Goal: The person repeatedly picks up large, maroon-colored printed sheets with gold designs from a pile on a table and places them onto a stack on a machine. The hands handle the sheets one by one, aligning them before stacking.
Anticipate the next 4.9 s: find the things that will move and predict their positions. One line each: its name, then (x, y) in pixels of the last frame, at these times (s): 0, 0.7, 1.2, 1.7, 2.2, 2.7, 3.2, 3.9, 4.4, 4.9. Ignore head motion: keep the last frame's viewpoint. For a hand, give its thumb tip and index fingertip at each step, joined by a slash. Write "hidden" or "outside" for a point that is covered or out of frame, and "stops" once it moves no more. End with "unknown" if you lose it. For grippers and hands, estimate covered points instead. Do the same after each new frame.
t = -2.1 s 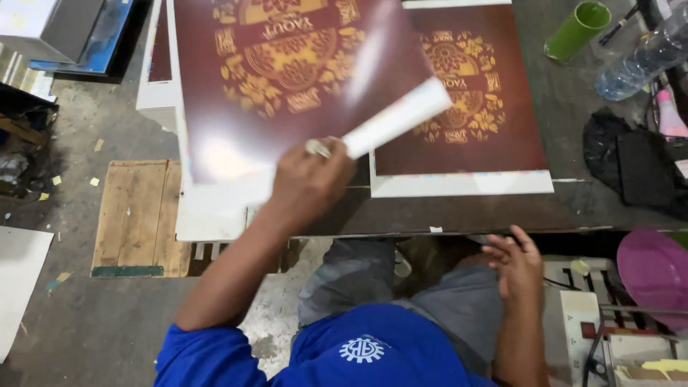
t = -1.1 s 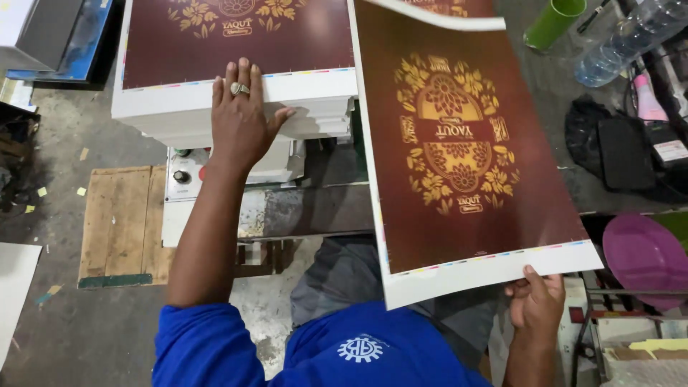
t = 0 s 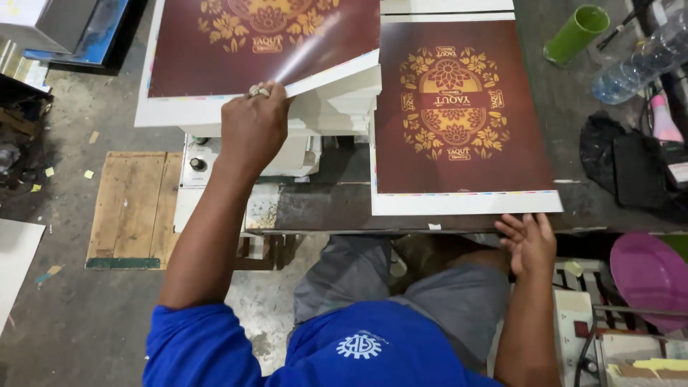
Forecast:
maroon sheet with gold design: (453, 104) (503, 43) (503, 43) hidden hidden hidden hidden hidden hidden hidden
maroon sheet with gold design: (263, 24) (383, 57) (488, 121) (496, 133) (473, 93) (507, 52) (507, 52) (507, 52) hidden hidden
maroon sheet with gold design: hidden (199, 14) (199, 14) outside outside (371, 15) (440, 80) (483, 151) (467, 113) (460, 13)
maroon sheet with gold design: hidden hidden hidden hidden hidden outside outside (259, 10) (284, 14) (343, 23)
left hand: (287, 96)/(277, 96) (424, 236)/(420, 203) (343, 103)/(303, 53) (308, 64)/(301, 70) (306, 75)/(303, 78) (411, 171)/(408, 156) (341, 116)/(336, 95) (294, 48)/(289, 56) (315, 95)/(306, 85) (377, 160)/(379, 141)
right hand: (527, 216)/(532, 207) (456, 216)/(450, 200) (535, 264)/(537, 258) (532, 265)/(535, 253) (518, 209)/(518, 200) (464, 211)/(459, 196) (505, 222)/(509, 213) (541, 276)/(548, 266) (527, 220)/(532, 211) (504, 231)/(505, 218)

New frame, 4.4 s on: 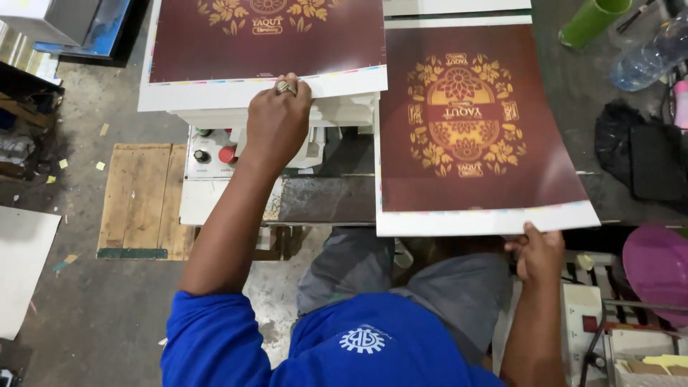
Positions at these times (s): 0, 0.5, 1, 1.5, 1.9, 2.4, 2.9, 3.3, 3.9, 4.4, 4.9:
maroon sheet with gold design: (463, 115) (456, 14) (456, 14) (456, 14) (456, 14) hidden hidden hidden hidden hidden hidden
maroon sheet with gold design: (267, 19) (307, 36) (410, 82) (477, 153) (483, 162) (467, 132) (460, 86) (453, 12) outside stops
maroon sheet with gold design: hidden (170, 31) (170, 31) (170, 31) (260, 6) (273, 14) outside outside outside (462, 66) (471, 99)
left hand: (308, 97)/(299, 87) (368, 164)/(370, 145) (413, 220)/(405, 203) (322, 100)/(293, 60) (285, 42)/(282, 54) (307, 97)/(302, 84) (302, 102)/(302, 83) (301, 100)/(303, 75) (387, 149)/(391, 127) (341, 92)/(315, 50) (313, 71)/(299, 61)
right hand: (526, 223)/(531, 214) (502, 234)/(504, 220) (485, 222)/(485, 212) (535, 279)/(539, 273) (538, 287)/(546, 276) (523, 247)/(531, 237) (523, 194)/(526, 188) (507, 112)/(506, 107) (437, 163)/(427, 151) (527, 216)/(530, 210) (528, 215)/(532, 207)

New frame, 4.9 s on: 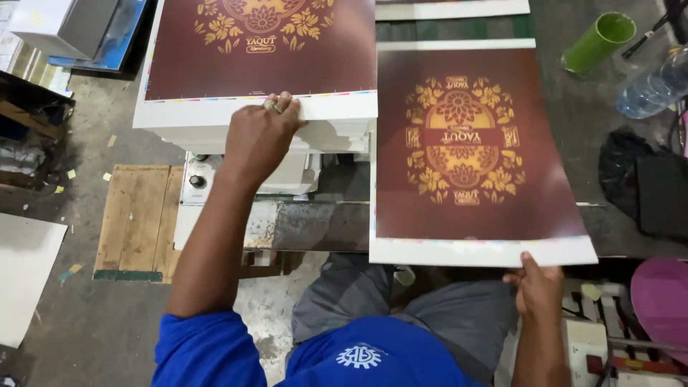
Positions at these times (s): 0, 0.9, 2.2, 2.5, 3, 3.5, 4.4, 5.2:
maroon sheet with gold design: (464, 140) (480, 50) hidden hidden hidden hidden hidden hidden
maroon sheet with gold design: (261, 24) (335, 96) (459, 145) (493, 78) (493, 78) (493, 78) (493, 78) hidden
maroon sheet with gold design: hidden (182, 38) (263, 44) (269, 27) (348, 106) (347, 107) (468, 173) (470, 86)
maroon sheet with gold design: hidden hidden hidden hidden (187, 57) (187, 57) (258, 60) (283, 79)
left hand: (302, 118)/(289, 108) (404, 242)/(410, 215) (291, 126)/(287, 124) (282, 127)/(281, 120) (425, 262)/(425, 228) (381, 222)/(377, 194) (286, 117)/(283, 113) (332, 171)/(332, 162)
right hand: (525, 254)/(529, 245) (438, 237)/(429, 219) (519, 245)/(525, 234) (526, 231)/(532, 219) (446, 239)/(434, 215) (447, 221)/(439, 209) (544, 284)/(551, 273) (482, 234)/(486, 218)

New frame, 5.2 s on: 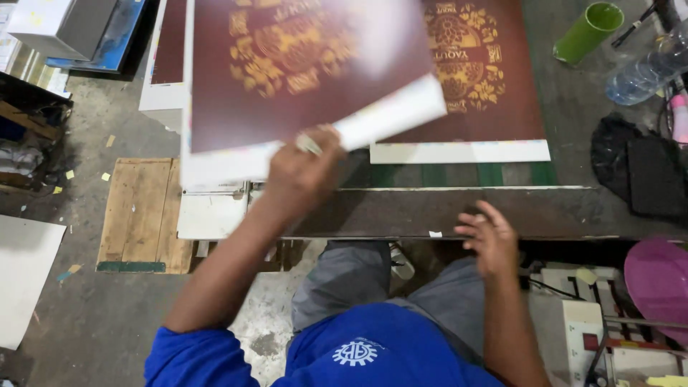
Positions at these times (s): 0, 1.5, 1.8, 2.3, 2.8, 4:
maroon sheet with gold design: (296, 32) (464, 103) (455, 66) (454, 33) (446, 5) outside
maroon sheet with gold design: (167, 45) (275, 13) outside outside outside (467, 81)
left hand: (334, 147)/(334, 137) (297, 90)/(295, 74) (302, 104)/(297, 73) (292, 85)/(296, 69) (293, 94)/(295, 71) (328, 108)/(295, 59)
right hand: (478, 218)/(482, 202) (521, 215)/(524, 204) (506, 172)/(506, 165) (505, 135)/(505, 130) (494, 97)/(493, 92) (534, 215)/(539, 207)

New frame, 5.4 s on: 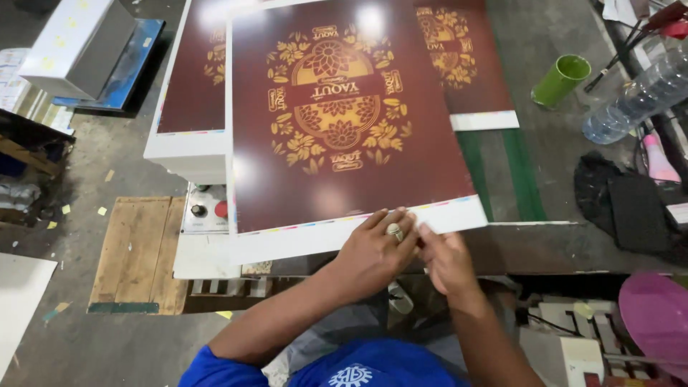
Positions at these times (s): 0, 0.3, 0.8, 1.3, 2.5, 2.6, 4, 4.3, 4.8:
maroon sheet with gold design: (337, 95) (415, 127) (453, 171) (443, 121) (435, 78) (435, 78) hidden hidden hidden
maroon sheet with gold design: (196, 56) (196, 56) (267, 80) (271, 75) (464, 183) (457, 186) (468, 99) stops
maroon sheet with gold design: hidden hidden hidden hidden (267, 79) (265, 84) (344, 118) (410, 133) (468, 193)
maroon sheet with gold design: hidden hidden hidden hidden hidden hidden (223, 124) (223, 124) (276, 99)
left hand: (413, 252)/(413, 226) (334, 178)/(323, 160) (297, 159)/(287, 148) (291, 162)/(288, 155) (305, 160)/(293, 134) (297, 152)/(291, 143) (408, 268)/(415, 240) (364, 214)/(350, 179) (311, 166)/(300, 141)
right hand: (427, 227)/(420, 215) (505, 257)/(508, 247) (526, 281)/(535, 267) (510, 217)/(508, 210) (538, 303)/(543, 295) (533, 300)/(536, 290) (436, 249)/(430, 230) (501, 265)/(504, 253) (546, 310)/(550, 298)

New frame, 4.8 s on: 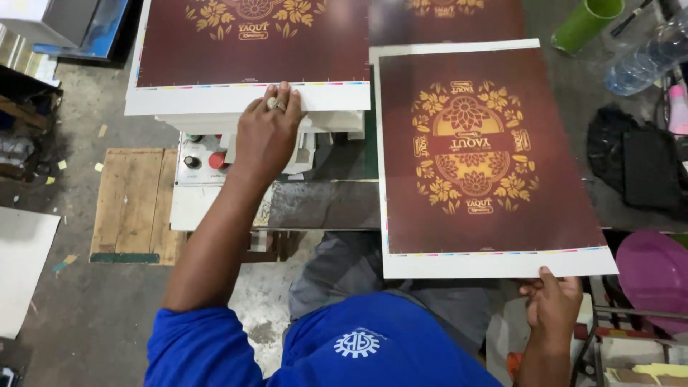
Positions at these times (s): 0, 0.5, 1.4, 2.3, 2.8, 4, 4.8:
maroon sheet with gold design: (472, 147) (453, 126) (445, 44) (444, 20) outside hidden hidden
maroon sheet with gold design: (254, 22) (245, 27) outside (396, 74) (468, 131) (463, 49) outside
maroon sheet with gold design: hidden hidden hidden (195, 22) (195, 22) outside outside
left hand: (304, 117)/(291, 89) (283, 107)/(283, 102) (283, 118)/(283, 104) (362, 163)/(348, 139) (301, 124)/(280, 86) (270, 97)/(273, 86) (256, 86)/(259, 67)
right hand: (544, 266)/(549, 254) (519, 239)/(522, 230) (502, 131)/(502, 126) (502, 214)/(505, 204) (537, 245)/(543, 237) (519, 159)/(523, 151) (470, 59)/(473, 53)

